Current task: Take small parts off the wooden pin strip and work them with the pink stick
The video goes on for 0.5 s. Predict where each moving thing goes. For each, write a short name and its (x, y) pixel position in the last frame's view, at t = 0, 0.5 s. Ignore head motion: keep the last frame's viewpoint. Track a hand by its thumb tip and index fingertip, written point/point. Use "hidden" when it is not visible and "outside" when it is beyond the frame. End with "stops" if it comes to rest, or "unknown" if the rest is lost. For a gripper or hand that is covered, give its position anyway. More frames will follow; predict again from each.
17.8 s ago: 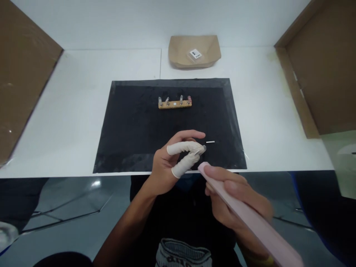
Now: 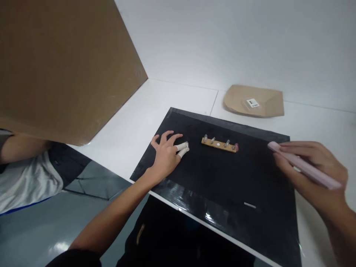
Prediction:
pink stick: (303, 165) (296, 155)
left hand: (184, 148)/(186, 148) (211, 140)/(213, 138)
right hand: (274, 156)/(278, 151) (272, 146)/(279, 144)

